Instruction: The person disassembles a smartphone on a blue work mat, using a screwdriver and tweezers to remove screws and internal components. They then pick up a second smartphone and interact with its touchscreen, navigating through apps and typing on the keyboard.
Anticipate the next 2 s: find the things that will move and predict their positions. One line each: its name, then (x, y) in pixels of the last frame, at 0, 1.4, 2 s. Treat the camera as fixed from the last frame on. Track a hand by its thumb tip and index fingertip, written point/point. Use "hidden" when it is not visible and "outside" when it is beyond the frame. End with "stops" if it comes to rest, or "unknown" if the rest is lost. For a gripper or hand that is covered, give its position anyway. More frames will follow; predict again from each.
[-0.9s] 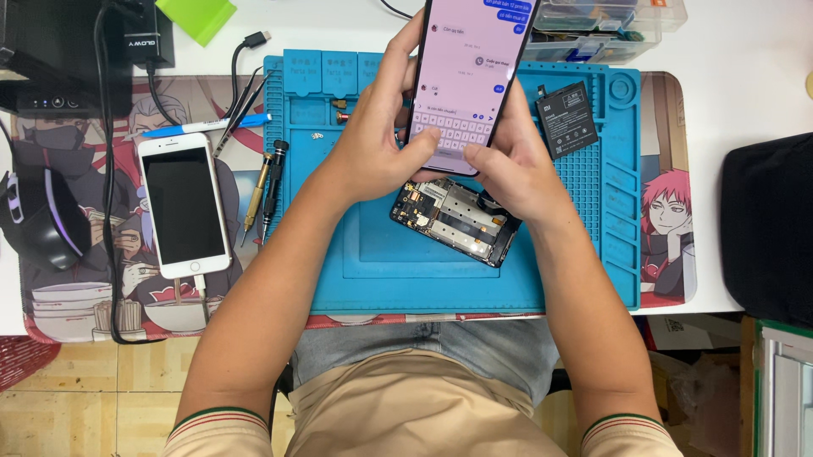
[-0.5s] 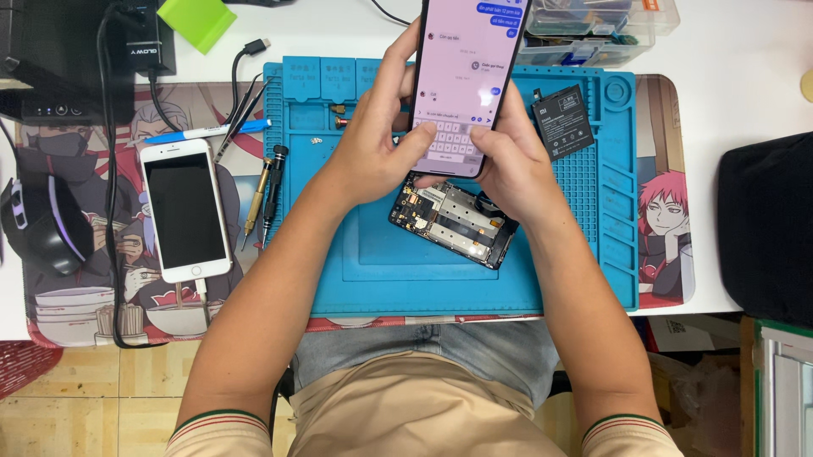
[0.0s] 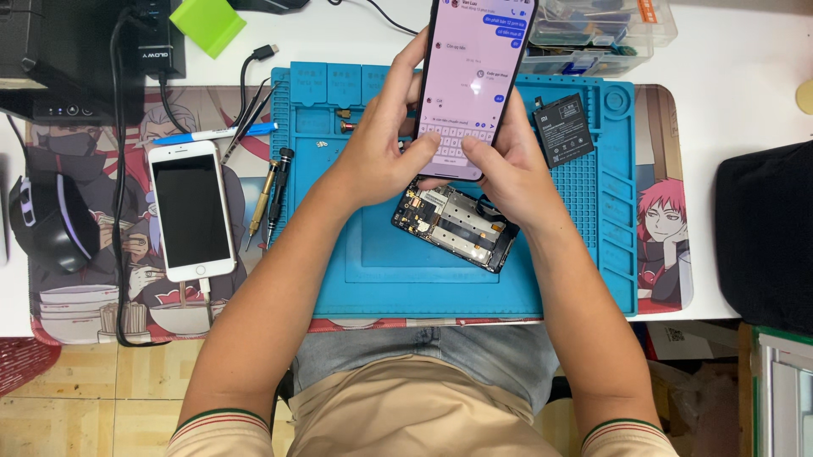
left hand: (437, 130)/(433, 30) (434, 133)/(428, 26) (430, 148)/(430, 25)
right hand: (463, 140)/(475, 77) (465, 162)/(469, 83) (477, 148)/(471, 82)

